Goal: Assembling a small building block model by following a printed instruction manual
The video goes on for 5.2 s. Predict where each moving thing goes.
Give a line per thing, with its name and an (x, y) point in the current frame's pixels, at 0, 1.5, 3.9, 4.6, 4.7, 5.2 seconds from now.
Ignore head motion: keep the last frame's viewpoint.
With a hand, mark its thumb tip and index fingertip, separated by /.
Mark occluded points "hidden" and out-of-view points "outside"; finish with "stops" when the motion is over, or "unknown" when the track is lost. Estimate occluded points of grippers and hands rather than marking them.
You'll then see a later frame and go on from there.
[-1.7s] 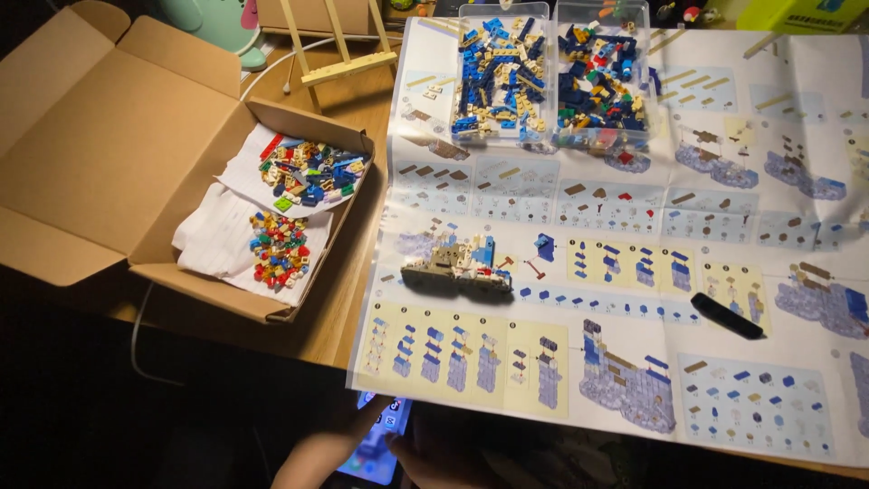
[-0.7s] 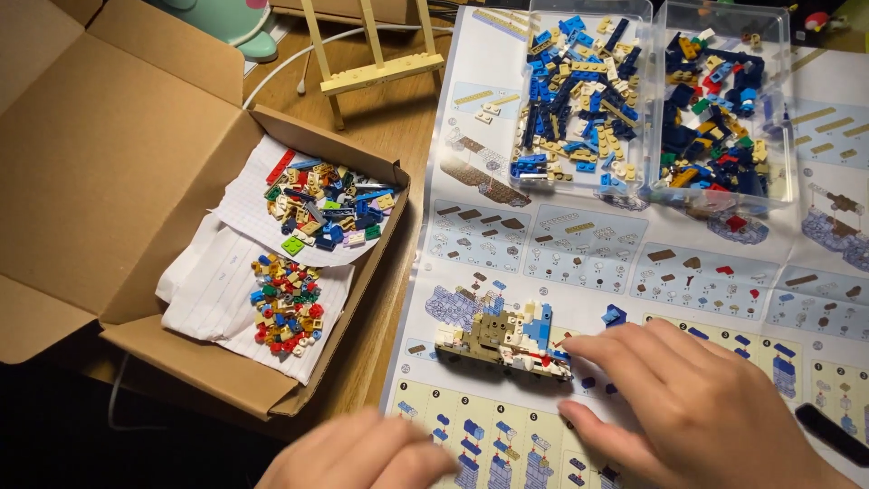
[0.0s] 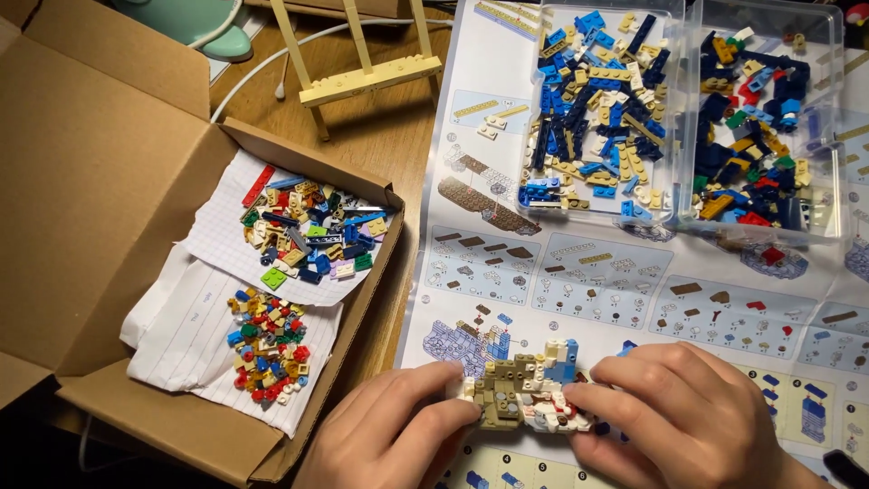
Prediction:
partly built block model: (527, 394) (546, 433) (554, 461) (488, 352) (476, 331) (470, 304)
left hand: (466, 428)/(472, 413) (482, 408)/(482, 403) outside (460, 405)/(483, 369) (451, 383)/(472, 350) (448, 353)/(466, 319)
right hand: (569, 428)/(575, 392) (594, 420)/(573, 378) outside/(583, 414) outside/(695, 415) (692, 479)/(686, 397) (615, 364)/(600, 334)

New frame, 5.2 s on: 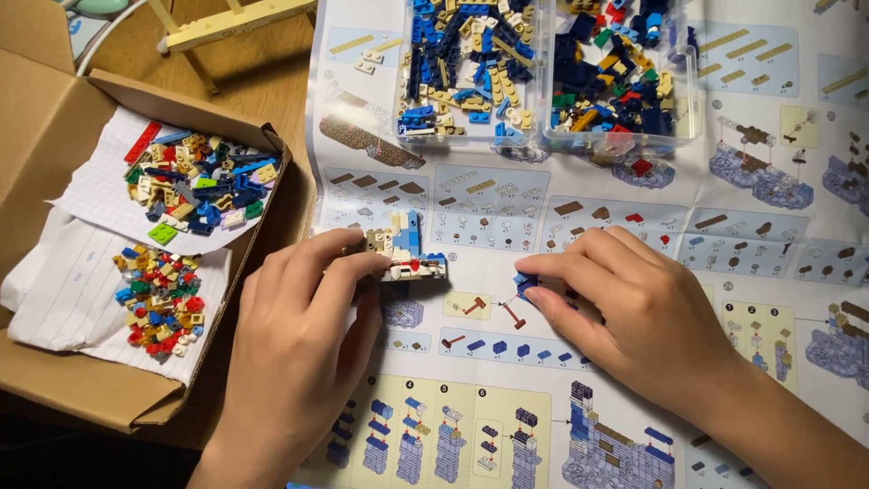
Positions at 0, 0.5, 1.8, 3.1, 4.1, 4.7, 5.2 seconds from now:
partly built block model: (401, 253) (406, 253) (405, 284) (432, 376) (435, 374) (436, 372) (438, 363)
small light blue brick: (524, 281) (530, 270) (722, 161) (614, 289) (574, 319) (492, 315) (482, 326)
left hand: (368, 296)/(382, 260) (377, 289)/(372, 246) (368, 320)/(370, 287) (396, 399)/(395, 404) (390, 394)/(401, 397) (400, 386)/(398, 387) (401, 379)/(400, 378)
right hand: (537, 294)/(523, 266) (544, 284)/(530, 257) (741, 177)/(706, 174) (607, 284)/(592, 293) (583, 317)/(567, 317) (500, 316)/(487, 313) (485, 324)/(473, 321)

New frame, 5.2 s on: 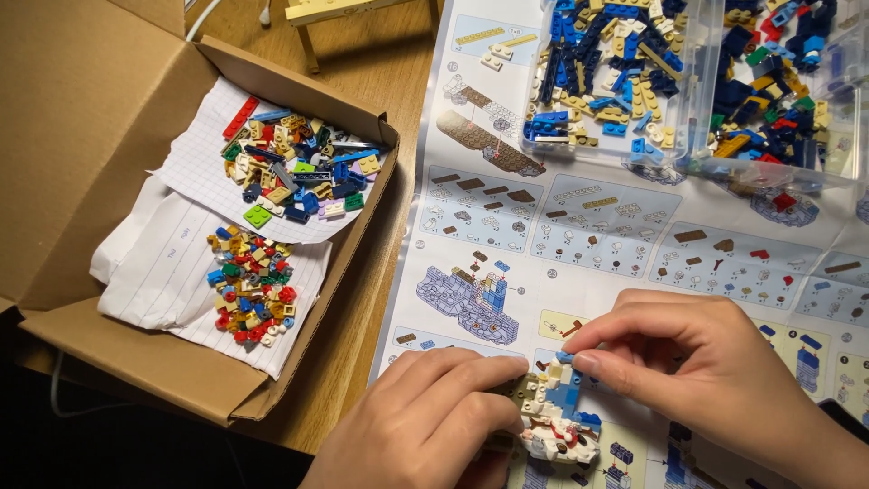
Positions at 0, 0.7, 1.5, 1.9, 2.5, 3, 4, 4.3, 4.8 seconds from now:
partly built block model: (551, 410) (549, 414) (546, 409) (546, 408) (546, 407) (547, 405) (533, 392) (534, 388) (508, 400)
small light blue brick: (565, 359) (573, 362) (558, 346) (559, 346) (557, 347) (559, 346) (599, 335) (608, 330) (590, 359)
left hand: (510, 423)/(505, 420) (513, 429)/(507, 420) (502, 439)/(529, 366) (502, 436)/(528, 376) (500, 434)/(530, 378) (516, 451)/(522, 394) (520, 471)/(450, 317) (560, 480)/(516, 345) (523, 450)/(518, 362)
right hand: (579, 361)/(563, 355) (595, 366)/(569, 356) (569, 441)/(573, 339) (567, 436)/(571, 338) (563, 436)/(567, 338) (563, 437)/(568, 341) (565, 449)/(608, 325) (569, 444)/(621, 320) (601, 373)/(587, 357)

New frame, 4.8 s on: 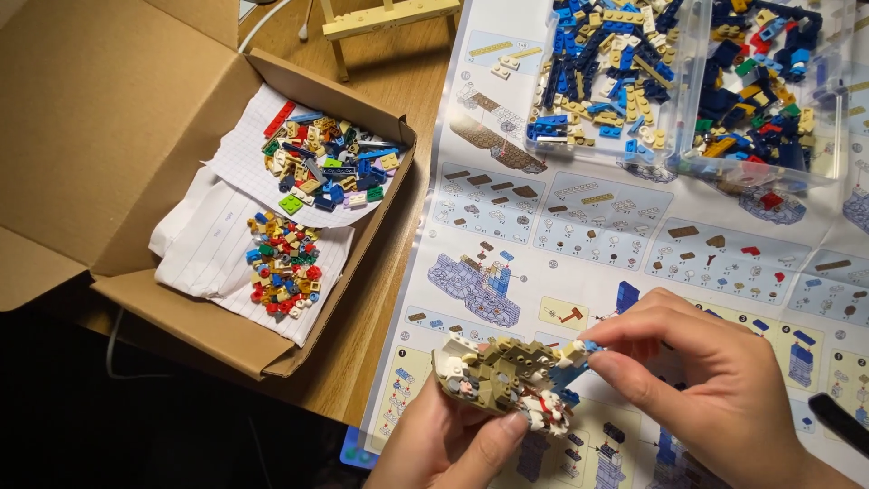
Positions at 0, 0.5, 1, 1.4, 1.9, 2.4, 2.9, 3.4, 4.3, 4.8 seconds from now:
partly built block model: (511, 380) (505, 386) (504, 390) (502, 383) (505, 383) (504, 375) (503, 371) (495, 371) (498, 366) (518, 384)
small light blue brick: (589, 346) (585, 353) (580, 355) (582, 347) (583, 349) (581, 347) (577, 342) (569, 341) (575, 340) hidden
left hand: (521, 421)/(521, 346) (519, 424)/(518, 357) (519, 427)/(514, 360) (521, 417)/(521, 348) (520, 418)/(521, 352) (513, 413)/(512, 341) (507, 408)/(514, 339) (505, 413)/(500, 341) (498, 406)/(504, 332) (522, 427)/(527, 349)
right hand: (600, 360)/(587, 345) (598, 369)/(582, 356) (594, 368)/(576, 361) (592, 360)/(579, 354) (591, 370)/(585, 354) (594, 362)/(575, 348) (607, 369)/(583, 337) (599, 372)/(579, 339) (595, 344)/(566, 338) (580, 373)/(567, 388)

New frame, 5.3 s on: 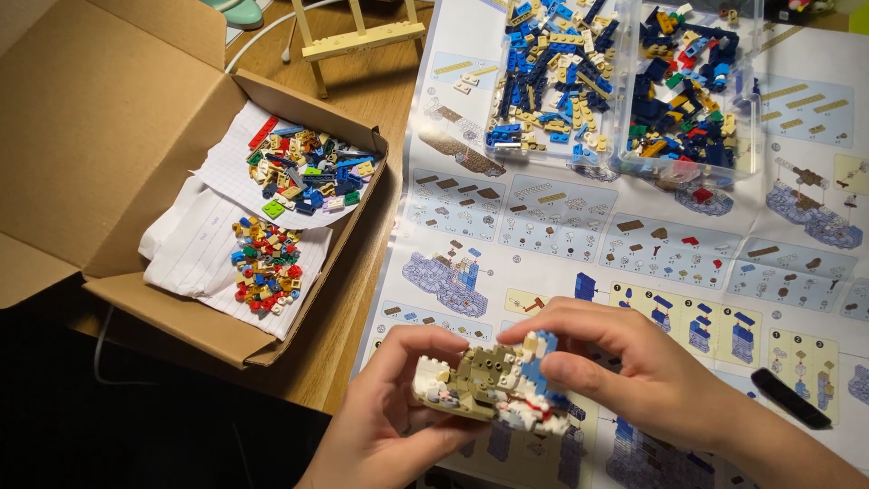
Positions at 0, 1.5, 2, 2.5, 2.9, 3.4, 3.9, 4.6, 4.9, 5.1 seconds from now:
partly built block model: (492, 384) (489, 376) (465, 349) (497, 383) (508, 380) (449, 250) (447, 237) (451, 243) stops
left hand: (479, 426)/(459, 353) (443, 411)/(480, 335) (425, 387)/(443, 323) (485, 415)/(489, 370) (502, 405)/(500, 370) (422, 291)/(443, 250) (433, 274)/(435, 228) (464, 399)/(464, 389) (451, 393)/(450, 379) (449, 391)/(453, 377)
right hand: (544, 365)/(509, 351) (508, 398)/(520, 316) (691, 354)/(663, 371) outside/(787, 486) (746, 444)/outside (731, 433)/outside (767, 452)/outside (673, 421)/(671, 468) (645, 316)/(623, 380) (512, 352)/(576, 374)

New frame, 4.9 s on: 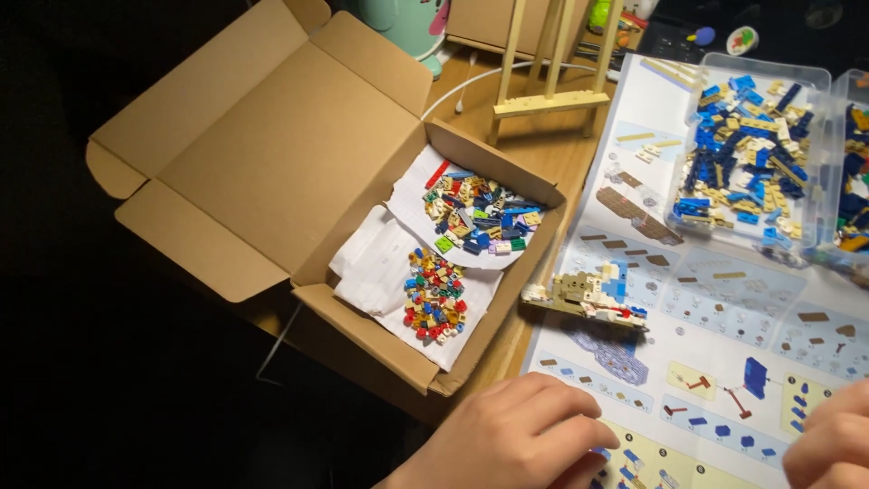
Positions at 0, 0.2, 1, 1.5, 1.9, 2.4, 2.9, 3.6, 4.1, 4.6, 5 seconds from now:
left hand: (607, 453)/(600, 437) (600, 450)/(600, 436) outside (729, 423)/(704, 449) (589, 411)/(566, 435) (590, 444)/(610, 427) (565, 433)/(575, 429) (561, 399)/(561, 409) (553, 412)/(558, 420) (559, 412)/(562, 422) (566, 414)/(571, 423)
right hand: (809, 410)/(772, 475) (692, 426)/(749, 461) (558, 413)/(588, 438) (573, 422)/(574, 436) (578, 426)/(592, 441) (570, 438)/(595, 461) (572, 450)/(581, 452) (473, 186)/(478, 186) (475, 182)/(464, 195) (474, 180)/(475, 190) (474, 186)/(473, 194)

